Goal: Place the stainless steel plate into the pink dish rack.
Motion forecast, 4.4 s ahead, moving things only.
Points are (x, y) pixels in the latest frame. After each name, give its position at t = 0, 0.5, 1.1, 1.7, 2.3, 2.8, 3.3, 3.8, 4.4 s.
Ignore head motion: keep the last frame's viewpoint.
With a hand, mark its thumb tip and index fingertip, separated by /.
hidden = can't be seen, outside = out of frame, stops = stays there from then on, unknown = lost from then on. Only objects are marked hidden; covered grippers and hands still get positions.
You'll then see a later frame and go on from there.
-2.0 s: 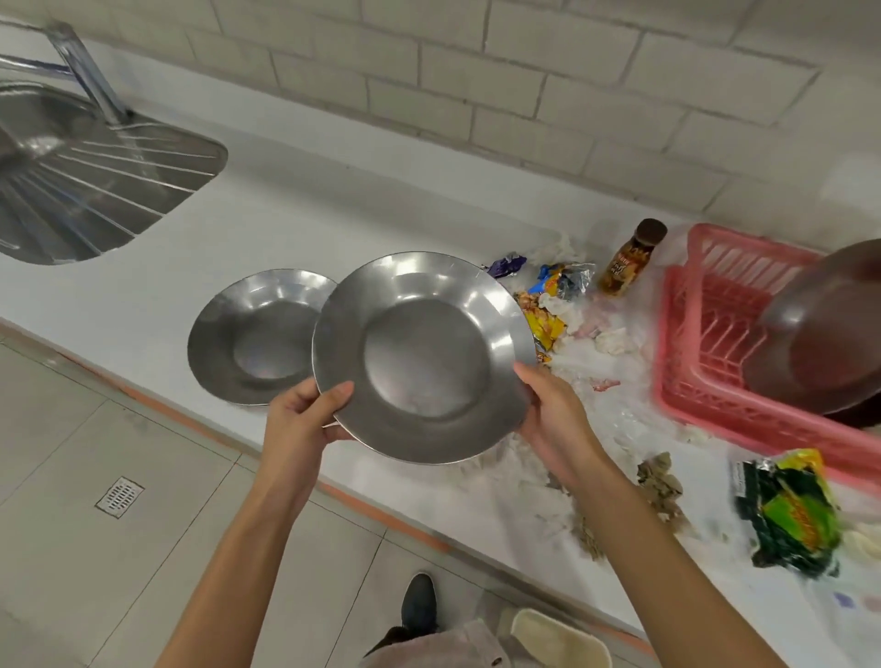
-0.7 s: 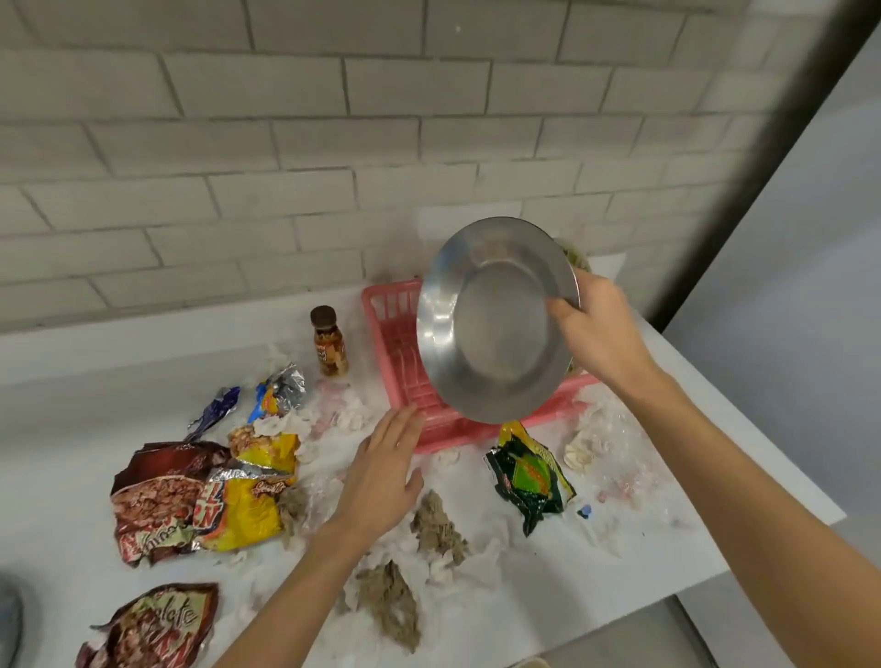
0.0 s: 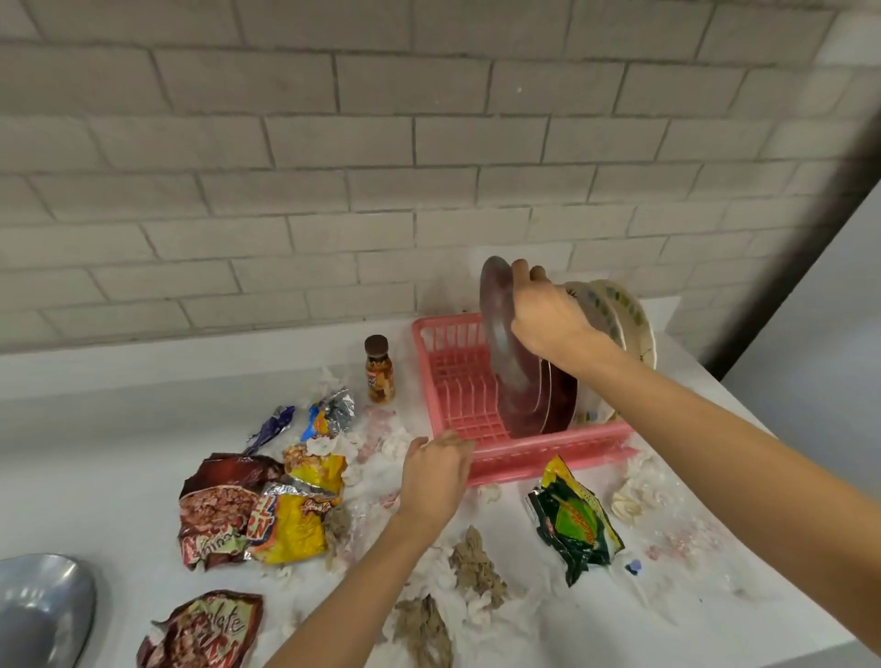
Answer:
stainless steel plate: (513, 347) (498, 366) (500, 367) (506, 373) (513, 378) stops
stainless steel plate: (33, 616) (33, 616) (33, 616) (33, 616) (33, 616) (33, 616) outside outside (165, 530)
left hand: (462, 455)/(471, 463) (469, 452)/(478, 447) (470, 452)/(478, 440) (469, 452)/(478, 436) (361, 527)/(360, 482) outside outside outside (26, 645)/(53, 635)
right hand: (535, 305)/(517, 269) (507, 343)/(498, 299) (518, 345)/(498, 293) (517, 348)/(499, 323) (425, 500)/(392, 490) (258, 587)/(226, 601) (261, 559)/(233, 576) (285, 540)/(252, 556) (294, 472)/(283, 483)

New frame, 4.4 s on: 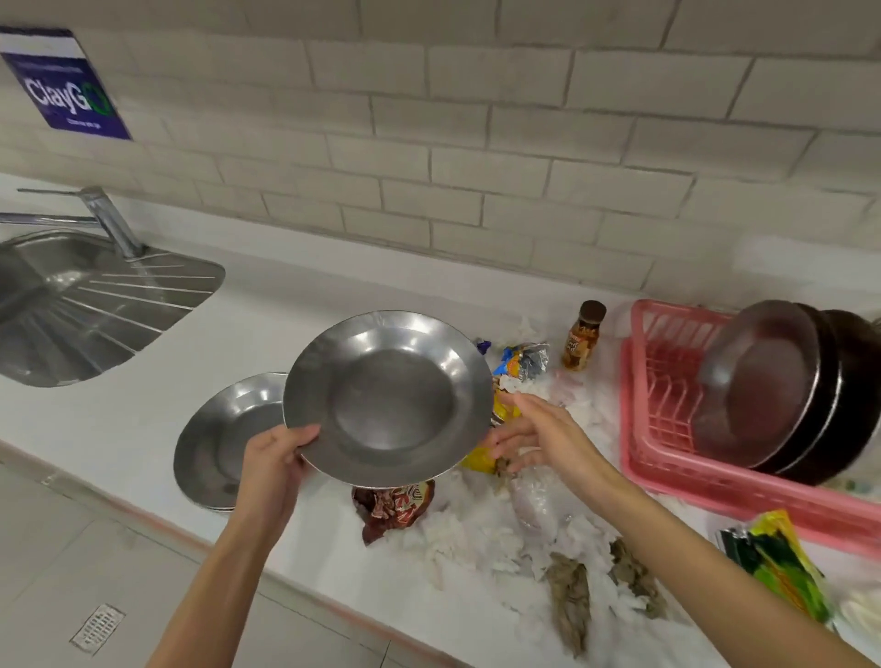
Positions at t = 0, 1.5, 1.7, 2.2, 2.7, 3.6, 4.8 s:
stainless steel plate: (388, 398) (769, 365) (757, 371) (732, 379) (739, 384) (738, 393) (738, 393)
stainless steel plate: (231, 441) (231, 441) (231, 441) (231, 441) (231, 441) (231, 441) (262, 435)
left hand: (314, 430)/(325, 432) (677, 455)/(681, 445) (674, 454)/(680, 445) (668, 454)/(677, 445) (668, 456)/(676, 447) (595, 450)/(614, 443) (225, 488)/(209, 520)
right hand: (511, 395)/(493, 401) (832, 315)/(832, 298) (814, 321)/(814, 299) (764, 342)/(763, 289) (789, 350)/(789, 326) (636, 435)/(662, 451) (425, 480)/(420, 488)

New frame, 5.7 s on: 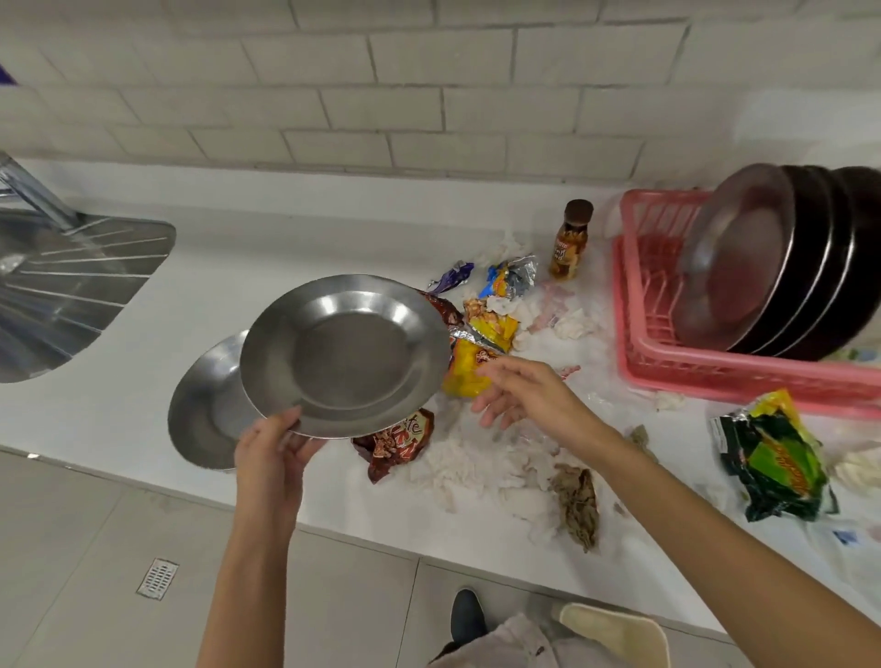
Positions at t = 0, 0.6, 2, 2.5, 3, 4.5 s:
stainless steel plate: (346, 355) (608, 330) (705, 259) (709, 267) (707, 278) (706, 286)
left hand: (300, 412)/(307, 401) (534, 382)/(521, 345) (663, 351)/(639, 298) (660, 350)/(640, 298) (664, 348)/(643, 293) (251, 456)/(269, 455)
right hand: (484, 368)/(473, 377) (700, 327)/(703, 295) (748, 201)/(754, 139) (774, 194)/(761, 166) (740, 217)/(734, 200) (396, 434)/(383, 434)

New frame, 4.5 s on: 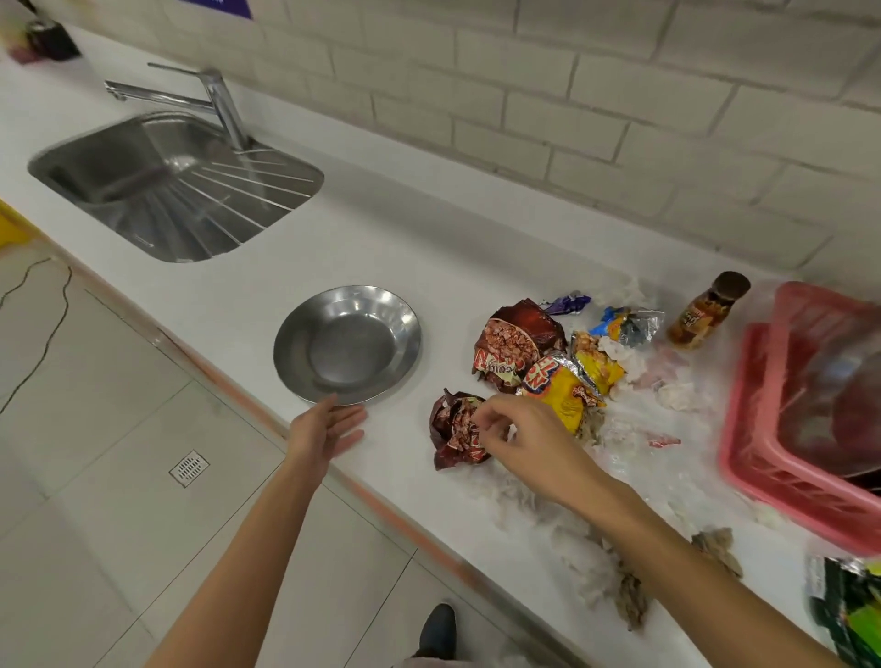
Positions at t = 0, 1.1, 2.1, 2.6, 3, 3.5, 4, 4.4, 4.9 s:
stainless steel plate: (347, 344) (475, 348) outside outside outside (862, 371) outside (853, 376) (848, 381)
left hand: (338, 399)/(351, 404) (431, 400)/(433, 388) (747, 473)/(743, 462) (789, 481)/(795, 457) (802, 463)/(807, 456) (798, 467)/(816, 453) (789, 464)/(812, 453) (787, 464)/(809, 452) (775, 463)/(806, 452)
right hand: (486, 433)/(474, 429) (592, 392)/(591, 373) outside outside outside outside outside outside outside

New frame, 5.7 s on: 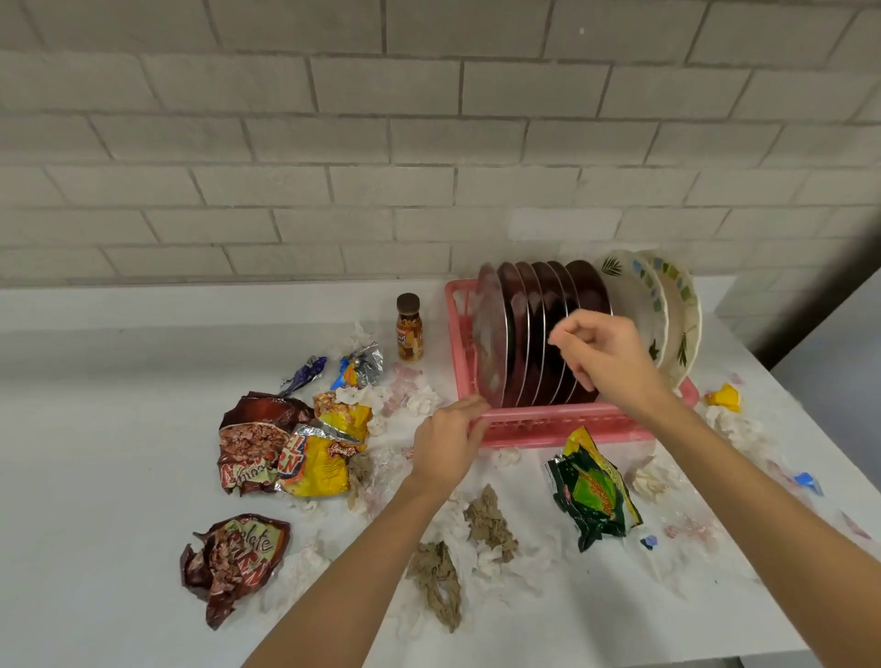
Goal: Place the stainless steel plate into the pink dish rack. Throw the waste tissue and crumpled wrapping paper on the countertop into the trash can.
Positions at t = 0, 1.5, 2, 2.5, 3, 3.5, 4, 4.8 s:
crumpled white tissue: (529, 565) (529, 565) (529, 565) (538, 580) (588, 595) (590, 589) (608, 601) outside
crumpled brown paper with tissue: (436, 583) (436, 583) (436, 583) (436, 583) (448, 563) (464, 533) (520, 538) (577, 565)
left hand: (486, 415)/(492, 402) (509, 558)/(528, 551) (460, 630)/(485, 619) (437, 631)/(421, 582) (448, 587)/(430, 580) (458, 539)/(459, 542) (502, 546)/(508, 512) (576, 536)/(575, 542)
right hand: (557, 334)/(556, 350) (600, 586)/(582, 584) (525, 600)/(528, 565) (572, 595)/(549, 574) (585, 567)/(577, 577) (585, 578)/(584, 566) (595, 554)/(615, 589) (594, 617)/(594, 658)

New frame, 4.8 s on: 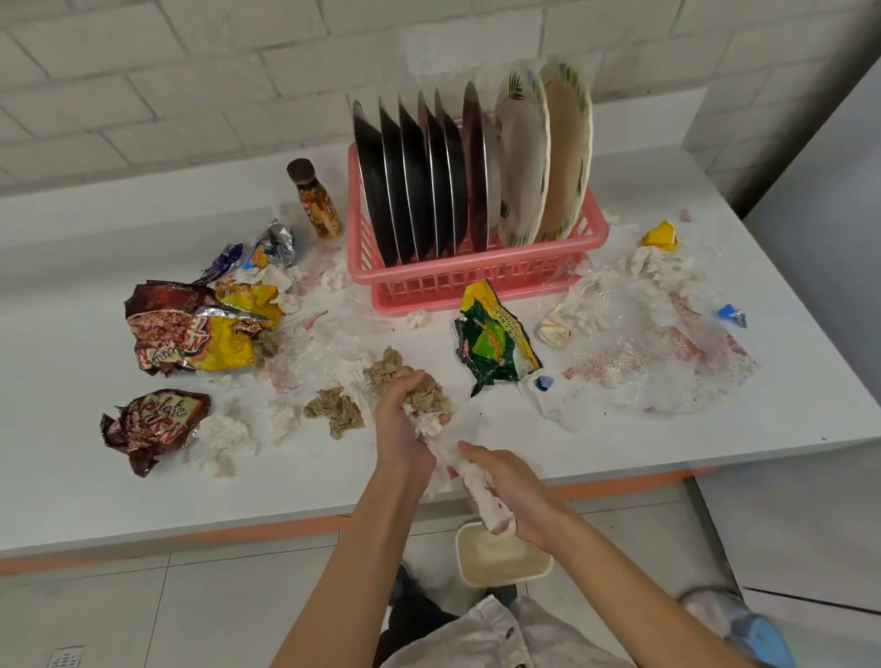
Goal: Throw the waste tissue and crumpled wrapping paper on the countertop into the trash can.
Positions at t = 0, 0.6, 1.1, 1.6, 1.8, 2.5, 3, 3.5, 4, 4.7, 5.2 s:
crumpled white tissue: (483, 496) (484, 464) (493, 446) (496, 518) (454, 560) outside (550, 609) (532, 562) (517, 550) (516, 626) (516, 626)
crumpled brown paper with tissue: (424, 399) (457, 423) (442, 442) (436, 497) (377, 541) (361, 612) (487, 586) (503, 556) (506, 550) (506, 648) (506, 648)
left hand: (432, 375)/(424, 379) (461, 415)/(473, 402) (461, 431)/(469, 431) (469, 463)/(473, 462) (441, 498)/(438, 497) (431, 562)/(439, 543) (496, 585)/(497, 580) (499, 563)/(504, 556) (491, 540)/(486, 532) (498, 567)/(510, 566) (497, 553)/(515, 550)
right hand: (457, 444)/(451, 476) (468, 431)/(466, 442) (487, 414)/(491, 426) (494, 464)/(501, 475) (466, 511)/(481, 505) (470, 553)/(493, 591) (531, 579)/(537, 585) (524, 562)/(530, 567) (512, 550)/(522, 526) (529, 561)/(530, 572) (536, 515)/(541, 524)

